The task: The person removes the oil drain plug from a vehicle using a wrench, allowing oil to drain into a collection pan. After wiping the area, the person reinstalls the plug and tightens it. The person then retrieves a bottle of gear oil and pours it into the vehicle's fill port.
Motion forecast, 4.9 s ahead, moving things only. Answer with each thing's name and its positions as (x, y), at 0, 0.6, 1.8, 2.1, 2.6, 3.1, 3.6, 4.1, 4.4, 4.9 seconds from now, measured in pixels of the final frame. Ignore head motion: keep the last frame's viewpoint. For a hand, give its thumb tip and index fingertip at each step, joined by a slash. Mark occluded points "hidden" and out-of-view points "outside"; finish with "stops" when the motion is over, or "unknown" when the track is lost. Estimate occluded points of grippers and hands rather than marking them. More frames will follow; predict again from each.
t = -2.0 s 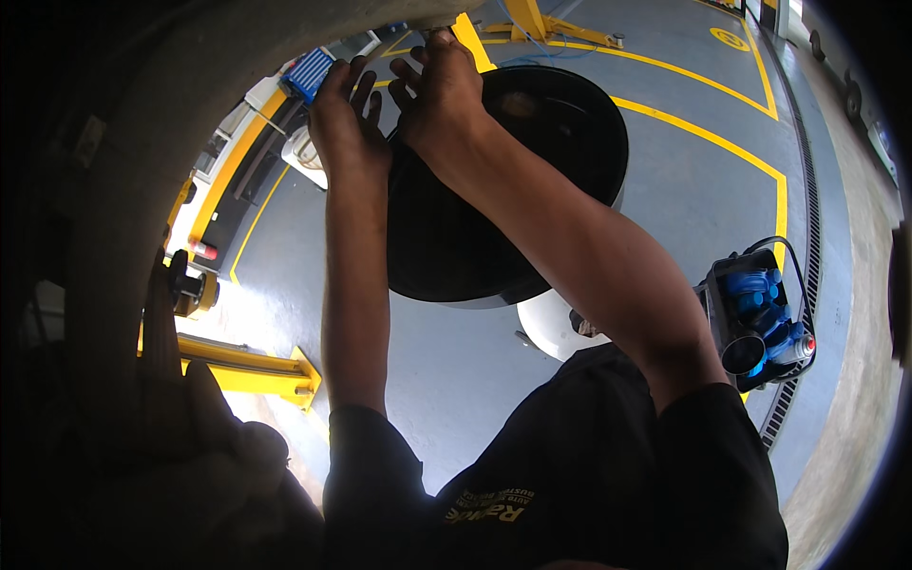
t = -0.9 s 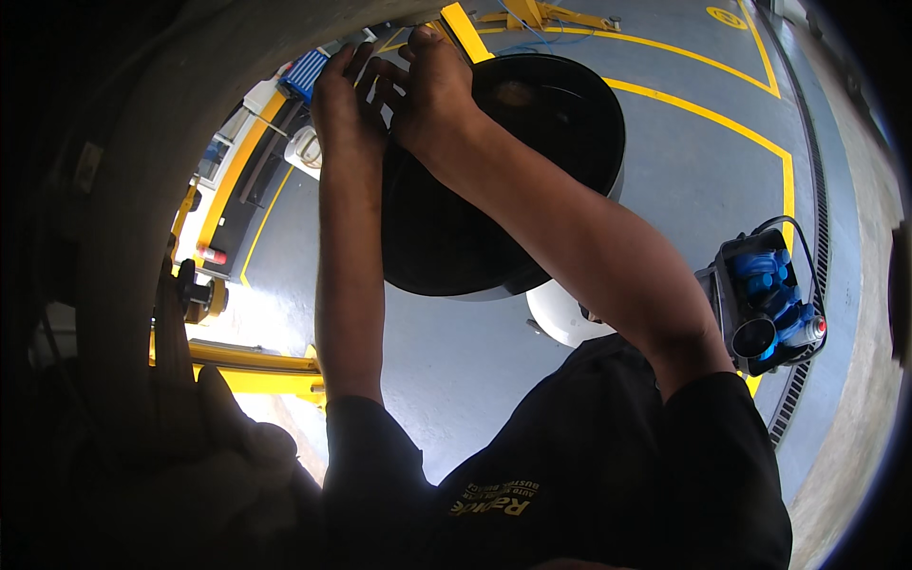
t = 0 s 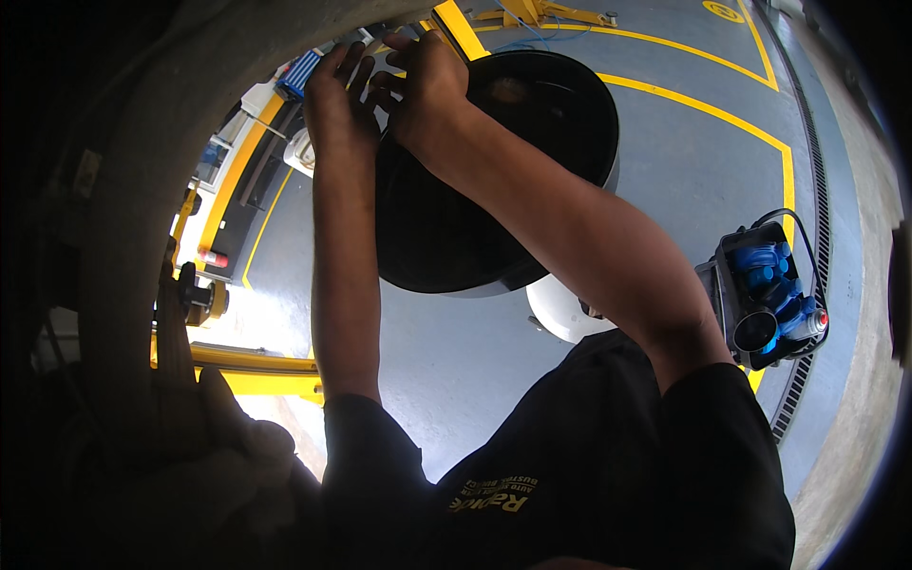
long metal socket wrench: hidden hidden hidden hidden (732, 328) (851, 292) (765, 250) (585, 154) (594, 100) (531, 15)
left hand: (338, 51)/(346, 46) (555, 144)/(562, 119) (757, 223)/(753, 224) (756, 223)/(756, 220) (759, 322)/(761, 310) (769, 366)/(764, 334) (592, 189)/(575, 165) (413, 69)/(430, 58) (408, 44)/(422, 38) (422, 3)/(418, 11)
right hand: (415, 29)/(397, 38) (746, 153)/(747, 140) (738, 275)/(739, 274) (745, 269)/(747, 267) (747, 347)/(750, 354) (815, 329)/(807, 307) (851, 294)/(817, 236) (621, 235)/(625, 194) (689, 136)/(679, 109) (634, 17)/(631, 16)

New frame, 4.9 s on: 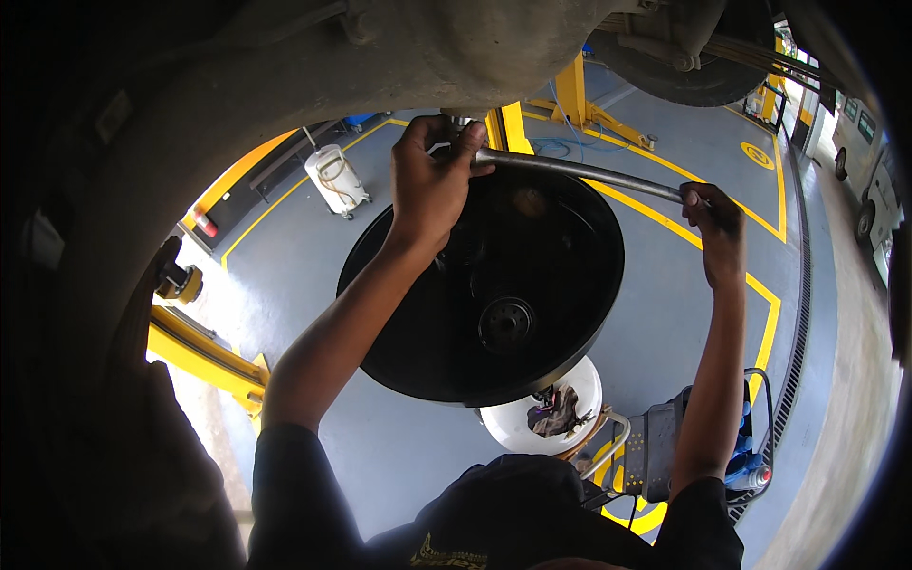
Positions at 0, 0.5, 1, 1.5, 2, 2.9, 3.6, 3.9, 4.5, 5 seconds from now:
long metal socket wrench: (584, 171) (544, 183) (509, 322) (494, 426) (722, 217) (629, 260) (451, 433) (471, 383) (728, 230) (554, 136)
left hand: (481, 122)/(474, 124) (450, 159)/(442, 154) (407, 151)/(436, 139) (565, 172)/(604, 169) (559, 131)/(551, 117) (446, 154)/(474, 139) (531, 176)/(575, 166) (547, 154)/(591, 151) (526, 118)/(529, 103) (474, 124)/(463, 109)
right hand: (683, 197)/(681, 192) (657, 206)/(655, 189) (549, 504)/(540, 502) outside (797, 267)/(803, 253) (745, 339)/(739, 306) outside outside (797, 292)/(815, 276) (620, 144)/(621, 128)

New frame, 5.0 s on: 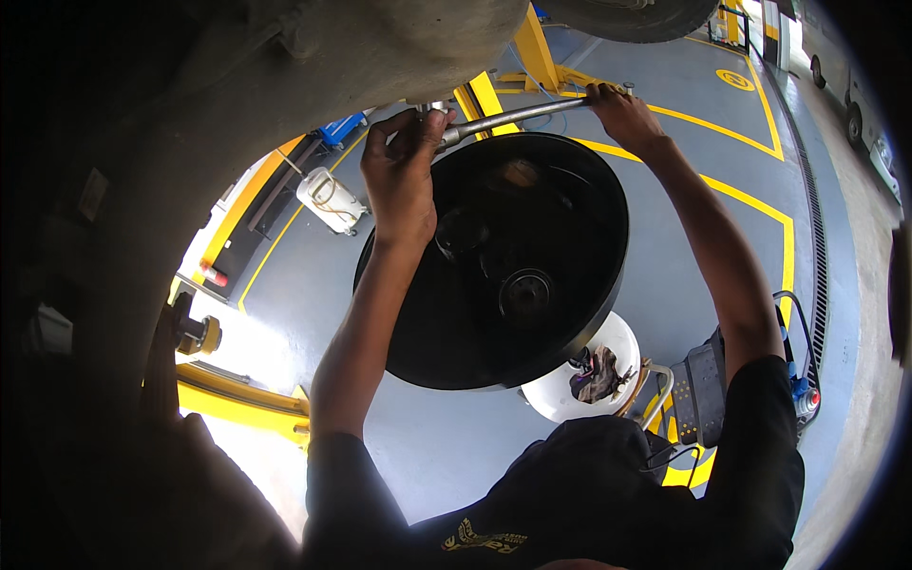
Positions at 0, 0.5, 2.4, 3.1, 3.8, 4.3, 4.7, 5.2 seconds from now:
long metal socket wrench: (524, 113) (458, 123) (554, 221) (586, 289) (599, 258) (597, 226) (605, 245) (577, 178)
left hand: (436, 118)/(423, 107) (419, 133)/(402, 137) (396, 164)/(419, 146) (444, 207)/(463, 213) (449, 199)/(469, 203) (452, 188)/(473, 197) (461, 217)/(482, 213) (424, 165)/(449, 161)
right hand: (596, 106)/(592, 90) (488, 111)/(489, 107) (678, 261)/(691, 261) (720, 351)/(725, 349) (713, 296)/(723, 289) (715, 248)/(709, 233) (717, 259)/(712, 243) (683, 172)/(705, 185)

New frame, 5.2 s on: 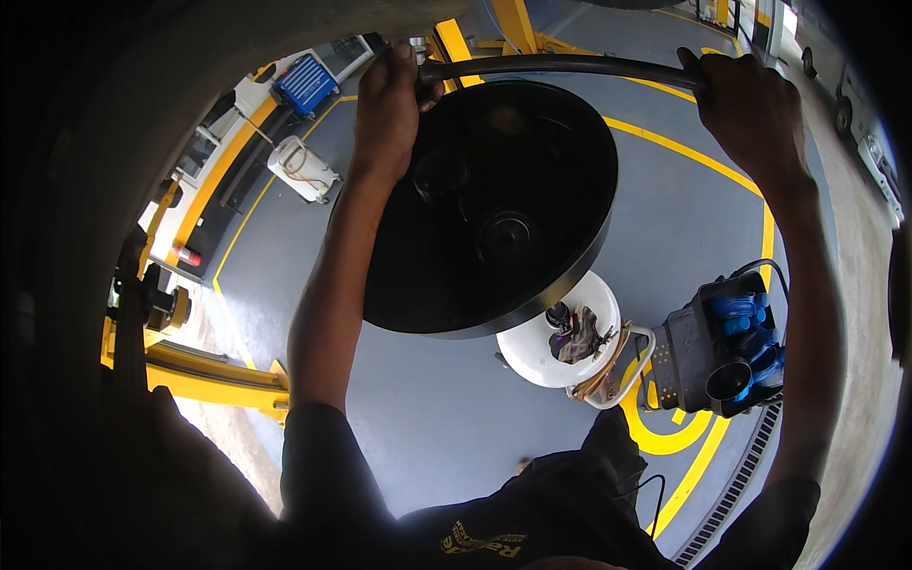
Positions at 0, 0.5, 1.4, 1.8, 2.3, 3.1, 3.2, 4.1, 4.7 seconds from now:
long metal socket wrench: (570, 63) (587, 75) (574, 73) (569, 55) (740, 258) (778, 271) (774, 271) hidden hidden
dirty gray rag: (576, 336) (576, 336) (576, 336) (576, 336) (576, 336) (684, 272) (679, 264) (683, 299) (597, 179)
spray can with red nozzle: (768, 389) (768, 389) (768, 389) (768, 389) (768, 389) (768, 389) (768, 389) (800, 320) (777, 156)
left hand: (403, 47)/(430, 52) (421, 46)/(449, 63) (432, 54)/(452, 67) (431, 30)/(448, 47) (688, 236)/(671, 208) (682, 276)/(680, 267) (678, 270)/(676, 262) (688, 299)/(676, 296) (576, 152)/(566, 136)
right hand: (681, 67)/(704, 86) (711, 95)/(714, 96) (676, 77)/(665, 64) (677, 67)/(666, 57) (797, 277)/(798, 264) (791, 286)/(792, 285) (784, 279)/(785, 278) (801, 316)/(814, 317) (742, 165)/(761, 180)

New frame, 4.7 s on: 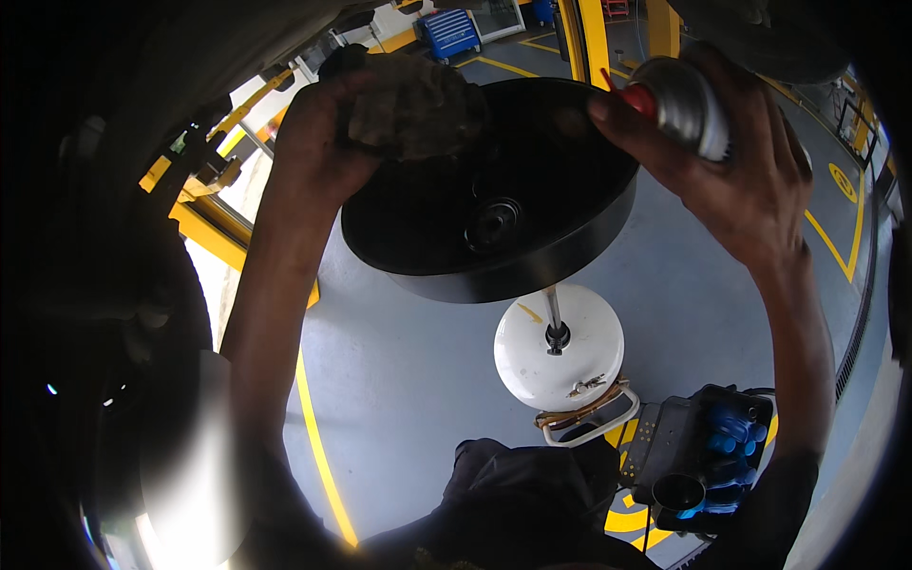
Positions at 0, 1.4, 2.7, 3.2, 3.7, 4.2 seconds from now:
dirty gray rag: (413, 107) (323, 91) (334, 78) (382, 59) (363, 71) (384, 52)
spray can with red nozzle: (705, 117) (553, 78) (412, 96) (619, 114) (455, 53) (424, 61)
left hand: (361, 76)/(380, 67) (308, 78)/(314, 69) (309, 57)/(322, 48) (338, 47)/(358, 30) (323, 56)/(340, 46) (346, 35)/(374, 21)
right hand: (656, 136)/(608, 115) (383, 113)/(333, 93) (362, 111)/(318, 91) (507, 108)/(414, 63) (415, 58)/(369, 47) (419, 75)/(365, 54)

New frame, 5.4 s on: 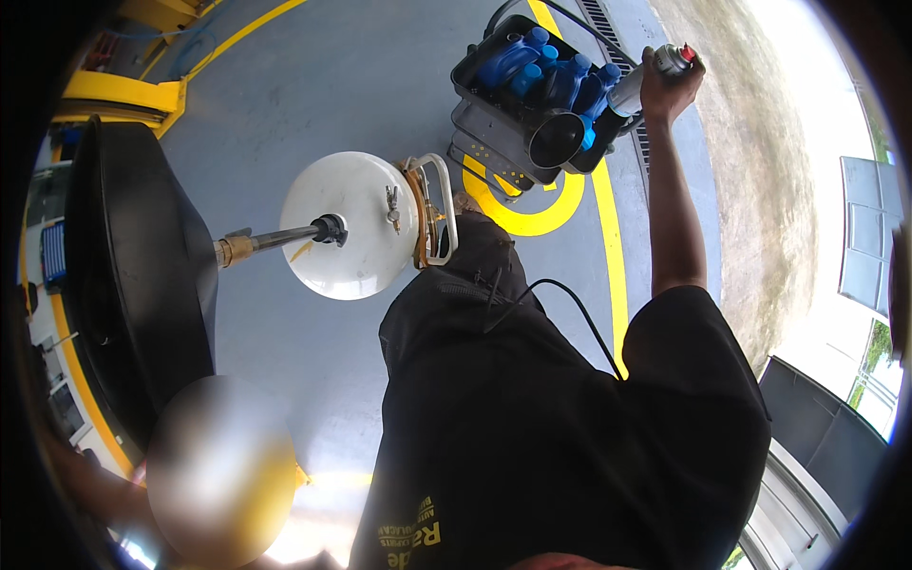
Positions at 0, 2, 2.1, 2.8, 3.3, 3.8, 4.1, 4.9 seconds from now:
long metal socket wrench: (581, 24) (581, 24) (581, 24) (581, 24) (559, 25) (537, 27) (513, 13) hidden
dirty gray rag: hidden hidden hidden (346, 227) (384, 145) (352, 184) (337, 191) hidden
spray can with red nozzle: (648, 80) hidden (622, 112) (622, 112) (622, 112) (622, 112) (622, 112) hidden
right hand: (643, 48)/(685, 48) (448, 173)/(469, 150) (427, 150)/(437, 128) (507, 93)/(494, 82) (563, 15)/(554, 14) (532, 39)/(524, 34) (530, 12)/(540, 14) unknown

